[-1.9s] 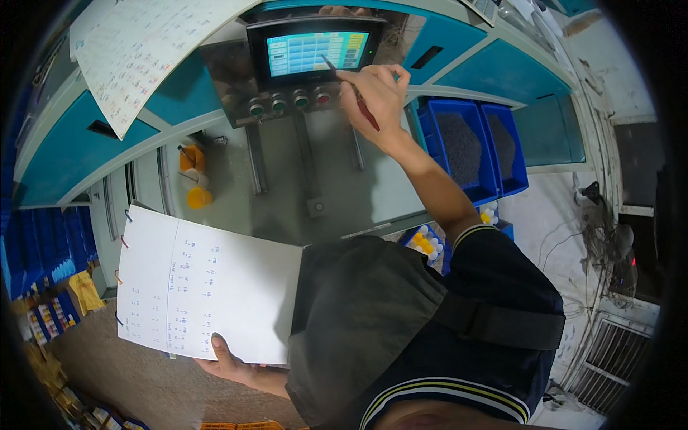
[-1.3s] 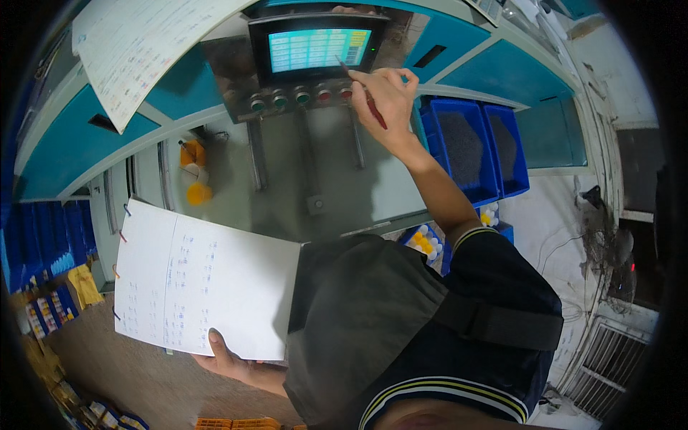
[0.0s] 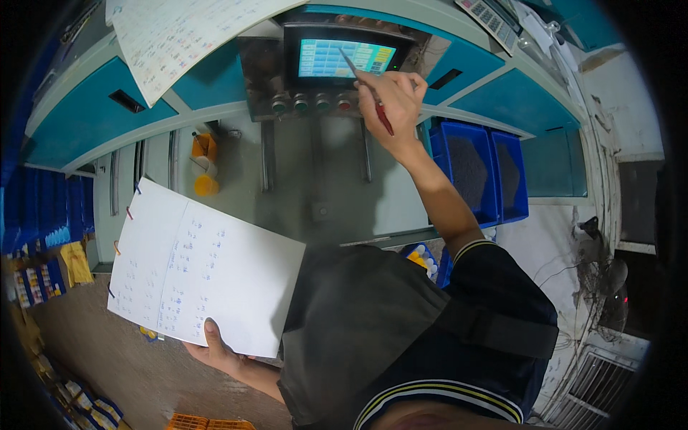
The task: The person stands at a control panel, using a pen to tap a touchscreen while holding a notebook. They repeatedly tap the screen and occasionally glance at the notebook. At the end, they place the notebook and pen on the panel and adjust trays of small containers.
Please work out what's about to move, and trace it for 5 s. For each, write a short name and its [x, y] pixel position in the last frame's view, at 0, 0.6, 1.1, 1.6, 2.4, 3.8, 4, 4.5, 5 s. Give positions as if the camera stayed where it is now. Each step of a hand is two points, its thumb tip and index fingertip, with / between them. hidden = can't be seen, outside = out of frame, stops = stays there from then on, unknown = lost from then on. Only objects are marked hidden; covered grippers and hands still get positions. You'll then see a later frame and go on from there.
dark red pen: [368, 89] [354, 99] [371, 110] [391, 108] [384, 90] [359, 102] [375, 100] [378, 104] [380, 105]
right hand: [361, 87]/[359, 75] [349, 94]/[344, 83] [365, 104]/[362, 94] [378, 96]/[373, 84] [380, 87]/[376, 73] [354, 100]/[352, 88] [368, 95]/[365, 84] [371, 97]/[370, 87] [374, 101]/[371, 90]

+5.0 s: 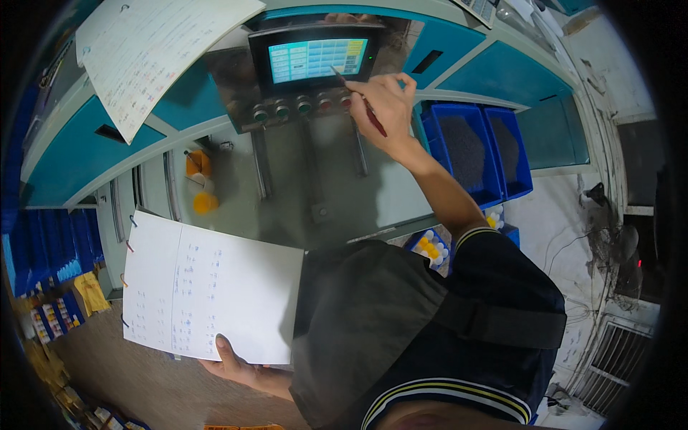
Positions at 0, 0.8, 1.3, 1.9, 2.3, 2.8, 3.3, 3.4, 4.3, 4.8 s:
dark red pen: [361, 99] [341, 92] [347, 96] [351, 103] [366, 106] [366, 94] [362, 91] [358, 91] [346, 103] [372, 94]
right hand: [354, 96]/[349, 86] [333, 89]/[328, 79] [341, 92]/[334, 83] [346, 99]/[341, 91] [358, 100]/[353, 89] [356, 90]/[350, 81] [352, 90]/[347, 77] [351, 88]/[345, 75] [344, 101]/[336, 89] [362, 89]/[355, 81]

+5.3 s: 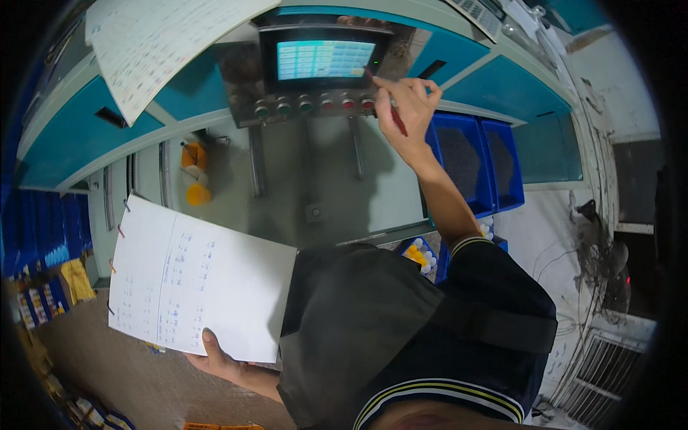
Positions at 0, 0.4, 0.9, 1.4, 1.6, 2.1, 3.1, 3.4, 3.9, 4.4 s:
dark red pen: [389, 101] [392, 93] [357, 109] [373, 94] [376, 92] [367, 106] [324, 108] [345, 102] [363, 88] [326, 112]
right hand: [380, 92]/[376, 81] [384, 85]/[381, 73] [351, 105]/[346, 94] [364, 90]/[362, 78] [368, 88]/[366, 77] [360, 100]/[356, 92] [320, 106]/[315, 94] [340, 98]/[333, 87] [356, 85]/[353, 74] [321, 111]/[318, 100]

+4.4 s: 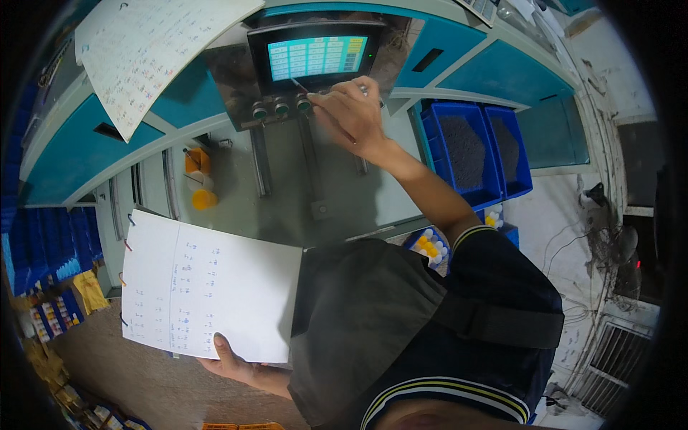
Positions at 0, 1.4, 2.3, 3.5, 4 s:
white ring-bound notebook: [210, 288] [207, 293] [206, 296] [204, 301] [203, 309]
dark red pen: [323, 110] [326, 83] [344, 99] [338, 86] [343, 90]
right hand: [318, 109]/[314, 98] [320, 84]/[316, 72] [338, 96]/[335, 86] [330, 86]/[329, 77] [336, 87]/[334, 78]

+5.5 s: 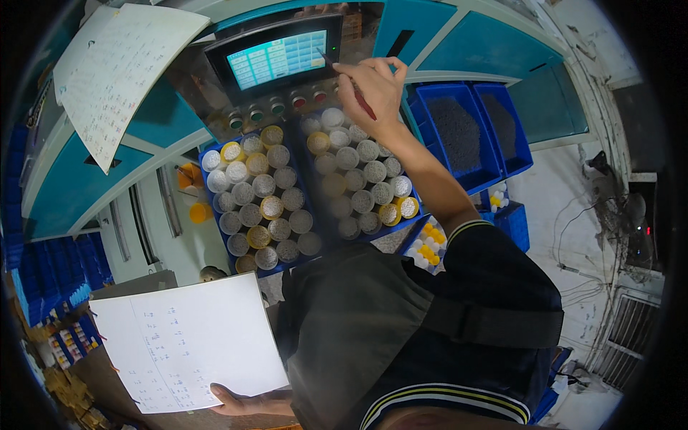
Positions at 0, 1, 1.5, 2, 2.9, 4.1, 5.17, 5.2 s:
white ring-bound notebook: [191, 346] [199, 358] [201, 362] [202, 362] [204, 365] [200, 360] stops
dark red pen: [349, 83] [353, 91] [356, 96] [345, 102] [320, 87] [338, 105] [363, 84] [363, 84]
left hand: [211, 386]/[197, 381] [221, 397]/[204, 393] [229, 400]/[210, 397] [229, 402]/[211, 398] [231, 403]/[213, 401] [224, 400]/[207, 396] [228, 400]/[208, 394] [230, 400]/[209, 395]
right hand: [339, 77]/[335, 67] [344, 88]/[340, 78] [347, 89]/[342, 80] [337, 100]/[333, 90] [312, 87]/[308, 73] [331, 102]/[325, 94] [353, 81]/[348, 68] [351, 81]/[346, 68]

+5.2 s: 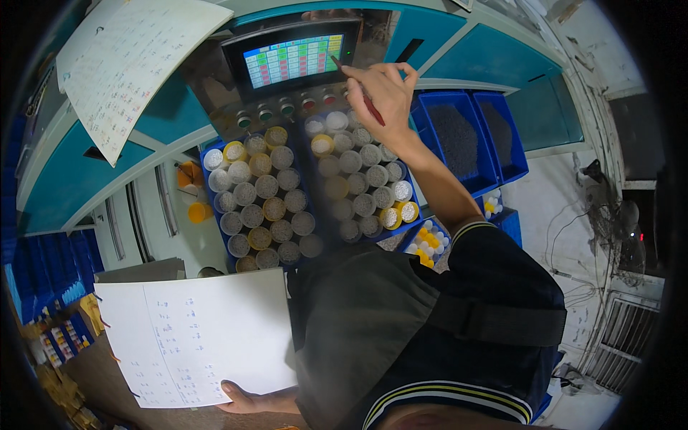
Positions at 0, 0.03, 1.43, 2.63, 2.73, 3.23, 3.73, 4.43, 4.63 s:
dark red pen: [358, 87] [358, 87] [335, 94] [303, 107] [313, 104] [310, 106] [334, 102] [353, 91] [354, 98]
right hand: [349, 84]/[345, 72] [348, 84]/[344, 73] [327, 91]/[324, 82] [299, 105]/[290, 94] [304, 102]/[299, 93] [305, 106]/[300, 98] [330, 100]/[327, 93] [346, 88]/[342, 78] [346, 92]/[342, 82]

